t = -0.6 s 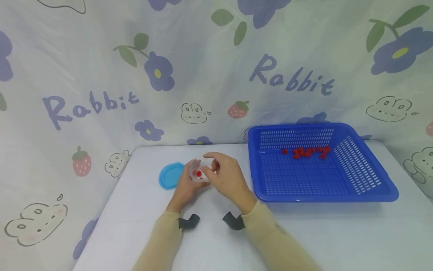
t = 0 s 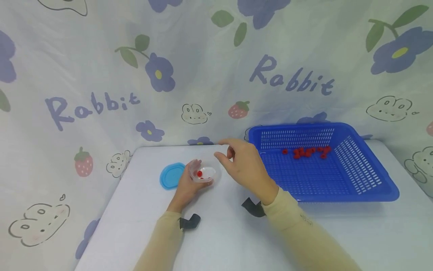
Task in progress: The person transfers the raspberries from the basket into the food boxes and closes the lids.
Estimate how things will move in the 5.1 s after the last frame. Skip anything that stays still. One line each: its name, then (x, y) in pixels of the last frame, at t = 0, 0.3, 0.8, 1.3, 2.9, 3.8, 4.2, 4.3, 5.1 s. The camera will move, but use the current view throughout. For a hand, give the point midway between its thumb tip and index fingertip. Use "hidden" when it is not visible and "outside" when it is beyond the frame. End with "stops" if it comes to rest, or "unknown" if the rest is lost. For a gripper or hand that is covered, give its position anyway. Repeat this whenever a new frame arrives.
red raspberry: (285, 152) (285, 152) (285, 152) (285, 152) hidden hidden hidden hidden (271, 144)
right hand: (209, 149) (222, 139) (245, 129) (267, 128) (276, 152) unknown

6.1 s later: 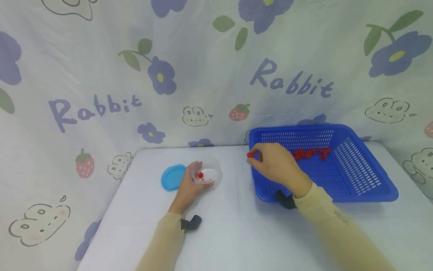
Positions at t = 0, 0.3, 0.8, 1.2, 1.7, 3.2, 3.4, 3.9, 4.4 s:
red raspberry: (250, 155) (239, 161) (222, 168) (213, 170) (209, 170) hidden hidden hidden hidden
right hand: (242, 159) (231, 165) (214, 171) (204, 172) (200, 173) (200, 175) (200, 175) (196, 174) (195, 171)

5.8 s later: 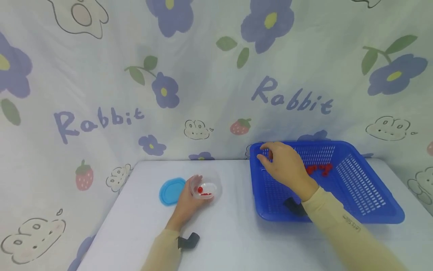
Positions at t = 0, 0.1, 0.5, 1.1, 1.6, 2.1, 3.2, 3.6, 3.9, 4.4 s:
red raspberry: hidden hidden hidden hidden hidden hidden hidden (283, 155) (276, 156) (261, 163)
right hand: (252, 155) (257, 153) (275, 151) (287, 160) (291, 170) (292, 172) (279, 161) (275, 159) (267, 161) (252, 167)

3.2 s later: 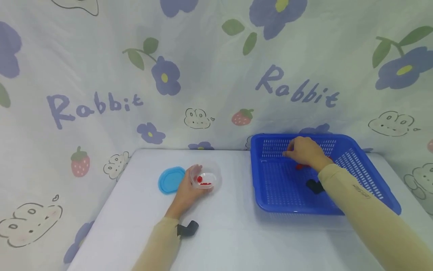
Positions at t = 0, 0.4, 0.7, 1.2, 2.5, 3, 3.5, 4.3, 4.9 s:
red raspberry: hidden (285, 148) (279, 149) (264, 156) (214, 173) (209, 176) (207, 177) (210, 175) (205, 175)
right hand: (280, 154) (277, 152) (269, 154) (254, 160) (204, 174) (199, 177) (198, 178) (199, 177) (194, 178)

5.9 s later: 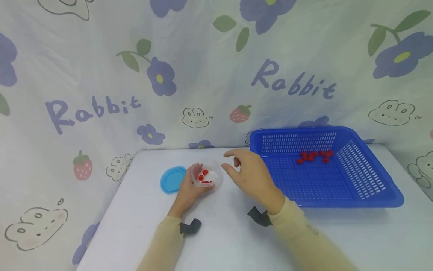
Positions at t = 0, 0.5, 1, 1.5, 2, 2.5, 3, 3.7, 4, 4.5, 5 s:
red raspberry: (300, 162) (300, 162) (300, 162) (300, 162) (300, 162) (299, 161) (298, 160) (294, 151) (288, 151) (264, 156) (238, 166)
right hand: (216, 162) (247, 145) (271, 139) (286, 151) (293, 162) (295, 163) (293, 162) (288, 155) (283, 155) (257, 160) (231, 171)

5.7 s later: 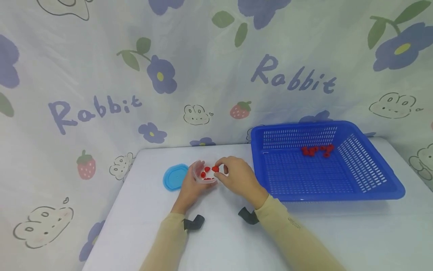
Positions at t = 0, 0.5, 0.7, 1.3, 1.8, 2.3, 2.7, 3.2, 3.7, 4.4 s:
red raspberry: (215, 169) (209, 169) (207, 173) hidden hidden (212, 170) stops
right hand: (208, 171) (201, 170) (199, 171) (200, 171) (200, 171) (201, 172) (200, 172) (200, 170) (208, 162) (243, 142)

